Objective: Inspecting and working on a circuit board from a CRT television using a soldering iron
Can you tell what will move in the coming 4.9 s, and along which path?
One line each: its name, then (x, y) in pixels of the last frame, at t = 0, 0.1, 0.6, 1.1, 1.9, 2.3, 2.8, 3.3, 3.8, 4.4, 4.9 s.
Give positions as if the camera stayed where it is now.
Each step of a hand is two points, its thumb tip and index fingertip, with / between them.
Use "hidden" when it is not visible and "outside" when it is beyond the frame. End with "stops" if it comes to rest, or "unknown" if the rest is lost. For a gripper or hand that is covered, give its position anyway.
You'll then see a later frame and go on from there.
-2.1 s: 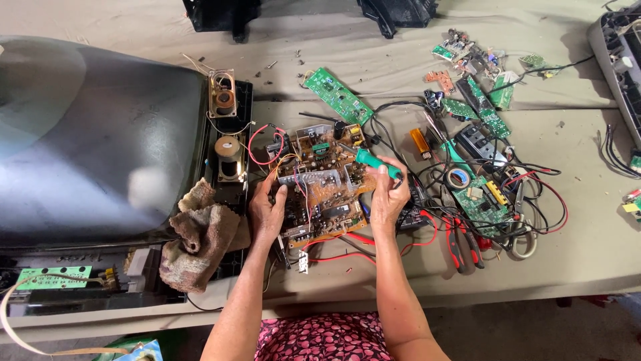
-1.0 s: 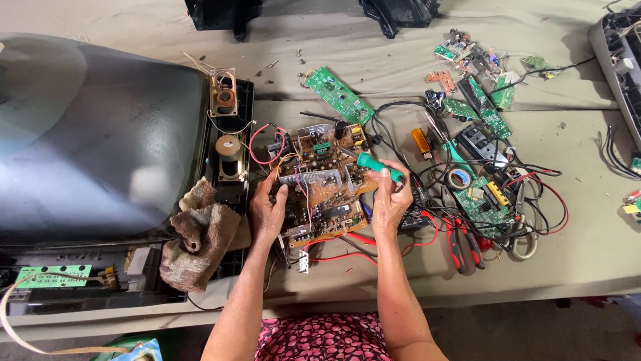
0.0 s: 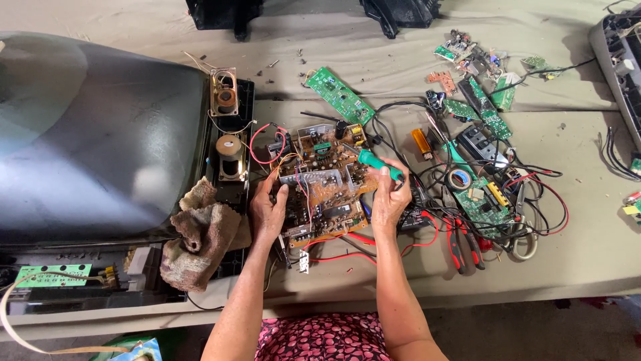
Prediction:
green-handled soldering iron: (373, 160) (373, 160) (373, 162) (372, 163) (369, 167) (366, 168) (364, 172) (365, 181) (372, 178) (368, 170) (371, 170)
left hand: (283, 188)/(278, 172) (283, 188)/(278, 172) (284, 188)/(278, 172) (284, 187)/(278, 171) (283, 187)/(277, 171) (283, 188)/(277, 171) (284, 189)/(277, 172) (284, 191)/(277, 174) (285, 189)/(280, 176) (284, 195)/(267, 178) (285, 193)/(275, 174)
right hand: (385, 169)/(384, 163) (384, 169)/(383, 163) (385, 168)/(382, 163) (389, 167)/(385, 162) (385, 169)/(382, 164) (381, 169)/(379, 163) (370, 175)/(372, 166) (372, 183)/(371, 177) (380, 182)/(377, 175) (379, 174)/(376, 166) (383, 170)/(381, 164)

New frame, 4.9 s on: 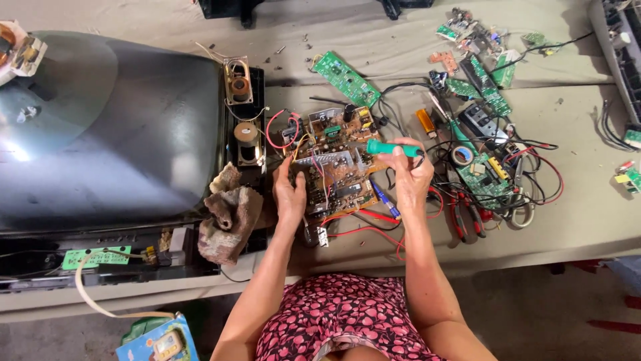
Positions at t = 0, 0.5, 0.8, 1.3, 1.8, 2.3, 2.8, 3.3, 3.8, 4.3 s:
green-handled soldering iron: (384, 148) (396, 156) (395, 167) (367, 181) (361, 184) stops
left hand: (301, 174)/(291, 157) (299, 161)/(292, 155) (300, 161)/(292, 153) (297, 161)/(292, 153) (296, 165)/(292, 153) stops
right hand: (395, 148)/(393, 143) (415, 157)/(410, 152) (418, 167)/(411, 163) (377, 187)/(374, 182) (368, 192)/(367, 185) (370, 194)/(368, 187) (373, 194)/(372, 187) (371, 195)/(370, 188) stops

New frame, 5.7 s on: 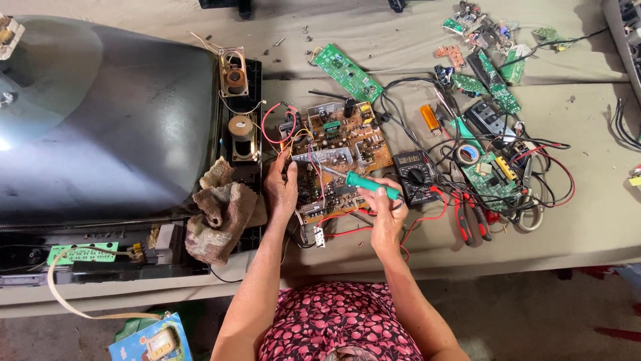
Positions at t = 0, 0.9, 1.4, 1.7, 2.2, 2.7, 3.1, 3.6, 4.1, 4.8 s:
green-handled soldering iron: (363, 183) (364, 182) (362, 182) (363, 181) (363, 187) (363, 186) (366, 185) (365, 184) (376, 188) (373, 189)
right hand: (381, 189)/(376, 180) (384, 187)/(380, 180) (382, 188)/(378, 180) (383, 186)/(379, 179) (385, 192)/(380, 184) (385, 189)/(380, 182) (385, 188)/(378, 181) (386, 185)/(381, 180) (385, 197)/(383, 190) (382, 200)/(381, 192)

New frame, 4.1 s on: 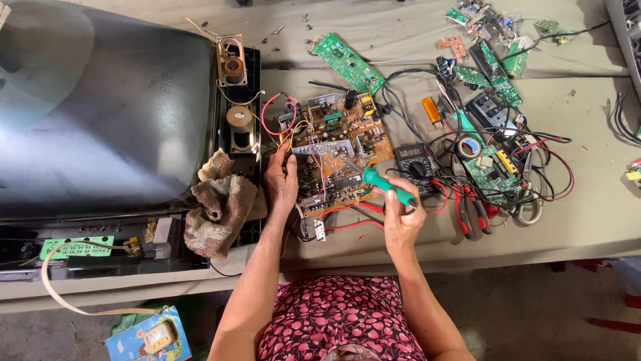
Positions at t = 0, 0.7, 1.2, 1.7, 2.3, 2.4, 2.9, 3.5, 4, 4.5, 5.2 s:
green-handled soldering iron: (380, 182) (377, 182) (380, 196) (325, 225) (297, 193) (299, 193) (308, 185) (322, 186) (322, 187) (323, 186) (323, 192)
left hand: (291, 158)/(288, 144) (292, 161)/(280, 145) (306, 200)/(275, 166) (333, 248)/(323, 197) (306, 195)/(302, 184) (309, 194)/(305, 183) (316, 186)/(314, 177) (329, 191)/(327, 181) (331, 189)/(329, 182) (330, 191)/(327, 184) (333, 196)/(331, 186)
right hand: (389, 190)/(387, 183) (386, 193)/(385, 185) (390, 213)/(391, 198) (313, 247)/(312, 222) (390, 189)/(382, 170) (395, 184)/(386, 168) stops

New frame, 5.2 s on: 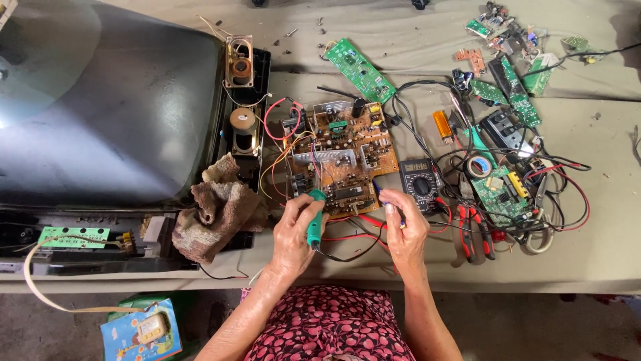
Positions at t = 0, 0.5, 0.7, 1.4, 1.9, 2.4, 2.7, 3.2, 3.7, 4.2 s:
green-handled soldering iron: (316, 211) (306, 201) (306, 201) (306, 201) (311, 209) (326, 210) (331, 207) (382, 209) (382, 202) (370, 197)
left hand: (325, 215)/(324, 206) (315, 204)/(313, 195) (315, 203)/(314, 194) (316, 204)/(313, 196) (322, 212)/(319, 202) (335, 227)/(331, 200) (321, 217)/(319, 199) (287, 208)/(260, 188) (277, 198)/(272, 175) (250, 182)/(242, 159)
right hand: (391, 204)/(383, 192) (392, 202)/(383, 191) (391, 202)/(382, 191) (383, 204)/(375, 193) (380, 205)/(372, 195) (322, 239)/(322, 216) (333, 222)/(333, 208) (409, 227)/(410, 216) (405, 213)/(404, 202) (392, 207)/(392, 198)

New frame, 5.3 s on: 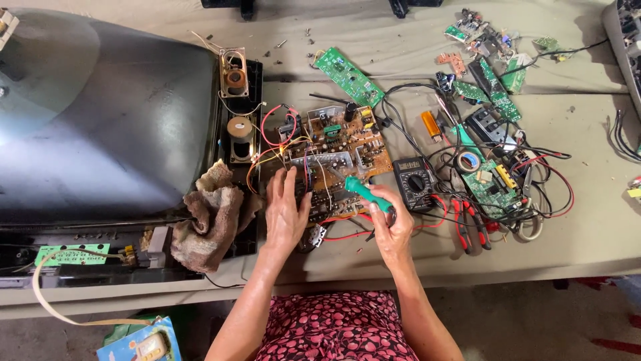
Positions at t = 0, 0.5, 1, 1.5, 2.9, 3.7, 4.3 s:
green-handled soldering iron: (362, 191) (365, 189) (363, 187) (373, 189) (373, 191) (359, 196) (346, 203)
left hand: (308, 196)/(295, 168) (307, 194)/(302, 180) (307, 195)/(301, 180) (301, 194)/(302, 180) (298, 194)/(297, 192) stops
right hand: (373, 203)/(372, 195) (379, 201)/(376, 192) (376, 200)/(374, 191) (389, 201)/(386, 192) (387, 202)/(384, 194) (365, 211)/(363, 200) (342, 221)/(340, 210)

